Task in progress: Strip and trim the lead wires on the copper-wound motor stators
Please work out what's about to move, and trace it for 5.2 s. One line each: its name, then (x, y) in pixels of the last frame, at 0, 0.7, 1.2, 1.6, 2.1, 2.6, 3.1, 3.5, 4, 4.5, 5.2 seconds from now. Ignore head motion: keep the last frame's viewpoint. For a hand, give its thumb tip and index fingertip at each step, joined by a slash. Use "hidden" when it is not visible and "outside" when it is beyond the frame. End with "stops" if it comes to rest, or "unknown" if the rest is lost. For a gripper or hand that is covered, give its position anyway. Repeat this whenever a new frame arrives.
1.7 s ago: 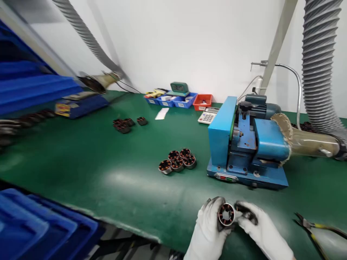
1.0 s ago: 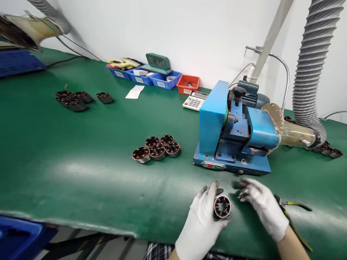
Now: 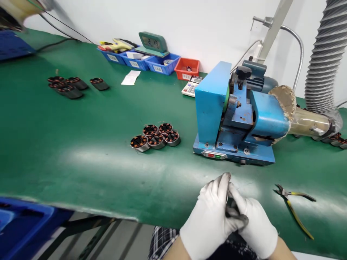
copper-wound motor stator: (230, 204) (227, 192) (219, 197) (223, 195) (232, 212) (221, 218) (222, 197) (223, 199) (247, 201) hidden hidden
yellow-handled cutting pliers: (288, 200) (288, 200) (288, 200) (288, 200) (288, 200) (288, 200) (288, 200) (288, 200) (296, 215) (273, 230) (272, 228)
left hand: (242, 222)/(231, 175) (227, 200)/(231, 201) (222, 209)/(223, 184) (227, 213)/(235, 204) (225, 211)/(237, 190) (224, 226)/(239, 210) (223, 205)/(226, 187) (226, 210)/(227, 192) (248, 202)/(248, 207) (252, 213)/(255, 216) (252, 214)/(254, 216)
right hand: (235, 214)/(225, 187) (263, 178)/(261, 181) (238, 196)/(227, 190) (244, 196)/(240, 205) (248, 198)/(245, 212) (246, 198)/(239, 205) (233, 190)/(229, 196) (295, 190)/(292, 181) (289, 217)/(285, 204) (270, 247)/(259, 242) (264, 236)/(262, 246)

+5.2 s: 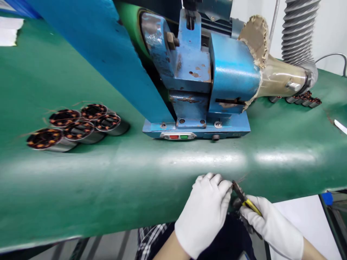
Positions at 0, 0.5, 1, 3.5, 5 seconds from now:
yellow-handled cutting pliers: (246, 201) (264, 171) hidden hidden (264, 232)
left hand: (227, 191)/(230, 191) (209, 185)/(208, 169) (211, 193)/(208, 172) unknown
right hand: (239, 207)/(239, 214) (261, 165)/(250, 162) unknown

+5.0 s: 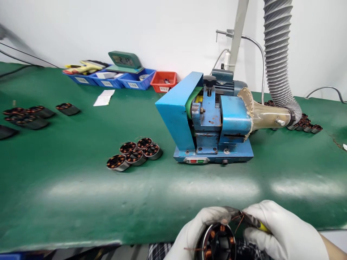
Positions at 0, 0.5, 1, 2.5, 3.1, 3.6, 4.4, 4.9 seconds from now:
copper-wound motor stator: hidden hidden (225, 226) hidden (221, 234) (225, 241) (224, 224) (235, 216)
yellow-handled cutting pliers: (254, 221) (255, 224) (261, 214) (265, 200) (256, 196) (247, 206) (286, 185) (287, 190)
right hand: (246, 231)/(243, 241) (246, 235)/(247, 245) (247, 220)/(235, 202) (237, 206)/(238, 203) (243, 201)/(233, 198) (241, 213)/(226, 192) (277, 184)/(283, 178) (230, 227)/(236, 198)

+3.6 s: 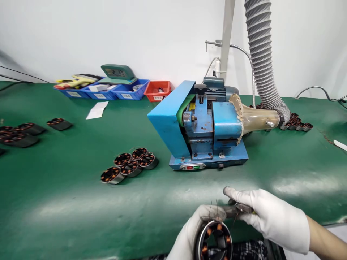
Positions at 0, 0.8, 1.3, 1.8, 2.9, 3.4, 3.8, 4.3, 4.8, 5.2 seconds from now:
copper-wound motor stator: (214, 242) (218, 228) (226, 218) (230, 212) (287, 126) hidden hidden hidden hidden hidden
yellow-handled cutting pliers: (241, 209) (282, 184) (284, 190) stops
copper-wound motor stator: (131, 168) (131, 168) (131, 168) (131, 168) (131, 168) (131, 168) (142, 184) (202, 201) (204, 203) (205, 204)
left hand: (219, 215)/(224, 217) (220, 202)/(227, 196) (232, 199)/(239, 196) (225, 195)/(220, 190) unknown
right hand: (237, 216)/(222, 196) (274, 184)/(280, 178) (226, 231)/(231, 201) (232, 220)/(243, 197) (275, 146)/(276, 143) unknown

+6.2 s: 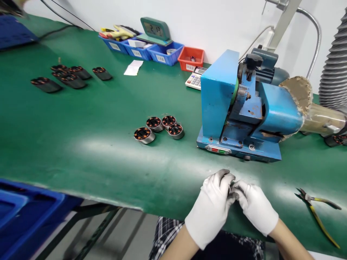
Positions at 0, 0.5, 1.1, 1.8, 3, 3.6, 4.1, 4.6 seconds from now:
yellow-handled cutting pliers: (311, 204) (311, 204) (311, 204) (311, 204) (311, 204) (317, 207) (269, 224) (275, 223)
copper-wound motor stator: (230, 189) (230, 184) (227, 195) (238, 209) (223, 196) (252, 193) (253, 200) (247, 198)
left hand: (231, 195)/(234, 179) (231, 192)/(235, 192) (227, 206)/(229, 182) (229, 212)/(240, 187) (224, 207)/(228, 185) (254, 202)/(255, 203) (251, 201)/(253, 205) (246, 198)/(249, 200)
right hand: (237, 192)/(231, 193) (255, 185)/(251, 181) (247, 192)/(234, 192) (248, 198)/(251, 213) (276, 188)/(267, 189) (307, 211)/(313, 203) (263, 233)/(262, 237) (269, 221)/(264, 227)

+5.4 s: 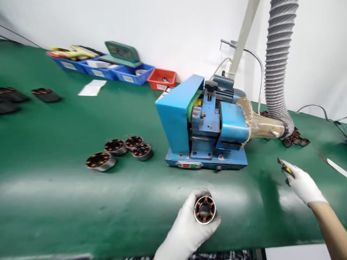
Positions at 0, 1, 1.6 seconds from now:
yellow-handled cutting pliers: (286, 169) (276, 194) (276, 194)
copper-wound motor stator: (204, 209) (214, 233) (226, 242)
left hand: (212, 220)/(209, 197) (211, 206)/(223, 214) unknown
right hand: (285, 173)/(281, 163) (253, 185)/(247, 187) (231, 224)/(229, 200)

